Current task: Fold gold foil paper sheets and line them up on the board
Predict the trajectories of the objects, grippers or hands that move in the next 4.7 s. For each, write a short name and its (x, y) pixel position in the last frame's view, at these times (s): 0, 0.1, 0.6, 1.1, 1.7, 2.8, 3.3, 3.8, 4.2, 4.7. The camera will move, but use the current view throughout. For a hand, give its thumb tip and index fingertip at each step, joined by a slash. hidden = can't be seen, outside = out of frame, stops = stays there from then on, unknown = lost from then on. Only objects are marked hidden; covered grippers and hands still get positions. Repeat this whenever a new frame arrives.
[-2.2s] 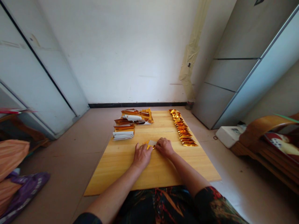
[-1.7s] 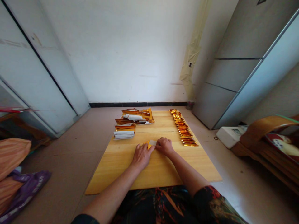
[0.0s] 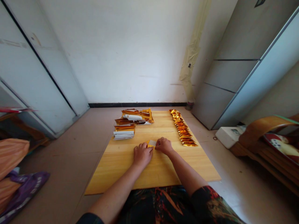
left hand: (151, 150)/(153, 148) (152, 149)/(152, 148) (151, 148)/(152, 148) (151, 149)/(153, 148) (149, 147)/(152, 148) (145, 147)/(149, 149) stops
right hand: (156, 147)/(157, 146) (156, 147)/(157, 146) (157, 147)/(157, 146) (160, 146)/(157, 145) (160, 146)/(156, 146) (155, 149)/(153, 145) (155, 150)/(154, 140) (157, 151)/(154, 146) (153, 149)/(152, 146) (153, 147)/(149, 145)

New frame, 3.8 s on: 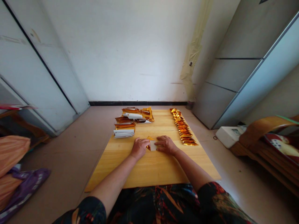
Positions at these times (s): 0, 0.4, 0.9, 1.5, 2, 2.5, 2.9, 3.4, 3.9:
right hand: (157, 150)/(155, 144) (154, 148)/(153, 145) (154, 146)/(150, 143) (154, 150)/(152, 148) (153, 147)/(153, 148) (151, 146)/(152, 146) (151, 146)/(153, 144) (151, 145)/(153, 144) (153, 148)/(153, 143)

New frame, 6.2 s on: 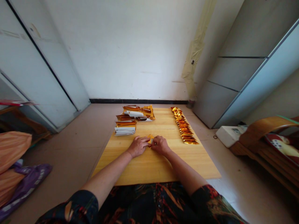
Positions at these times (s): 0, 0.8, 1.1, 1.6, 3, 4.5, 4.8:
left hand: (145, 146)/(151, 146) (150, 144)/(154, 144) (145, 144)/(150, 143) (148, 143)/(152, 142) (151, 140)/(151, 141) (149, 139)/(149, 141) (147, 139)/(151, 138)
right hand: (152, 146)/(152, 146) (157, 145)/(157, 146) (156, 144)/(156, 146) (157, 141)/(158, 142) (155, 142)/(156, 141) (157, 139)/(157, 140) (157, 138)/(158, 139)

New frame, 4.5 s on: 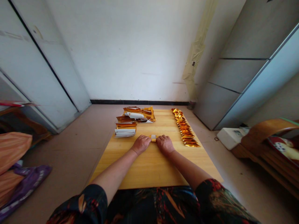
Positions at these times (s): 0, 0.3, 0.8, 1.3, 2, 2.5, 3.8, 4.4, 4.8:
left hand: (150, 141)/(149, 143) (148, 141)/(151, 140) (149, 139)/(150, 139) (150, 136)/(148, 138) (152, 136)/(148, 136) (151, 137)/(148, 136) (153, 140)/(154, 141) stops
right hand: (157, 141)/(158, 142) (158, 140)/(158, 141) (160, 139)/(160, 140) (160, 138)/(161, 139) (160, 138)/(162, 138) (160, 138)/(162, 138) (157, 138)/(157, 139) stops

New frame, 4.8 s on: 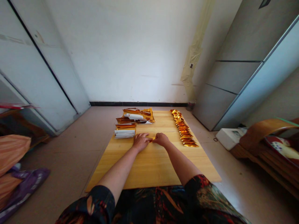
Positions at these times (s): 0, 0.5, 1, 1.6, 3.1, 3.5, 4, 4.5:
right hand: (153, 141)/(155, 140) (149, 141)/(156, 136) (156, 143)/(157, 139) (161, 142)/(161, 139) (147, 142)/(152, 137) (152, 143)/(154, 138) (164, 142)/(162, 140) (151, 140)/(149, 139)

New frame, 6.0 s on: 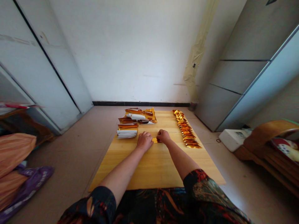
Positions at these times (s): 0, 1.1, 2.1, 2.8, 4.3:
right hand: (158, 138)/(157, 137) (165, 142)/(165, 140) (158, 140)/(159, 134) (157, 140)/(156, 141) (156, 141)/(156, 142)

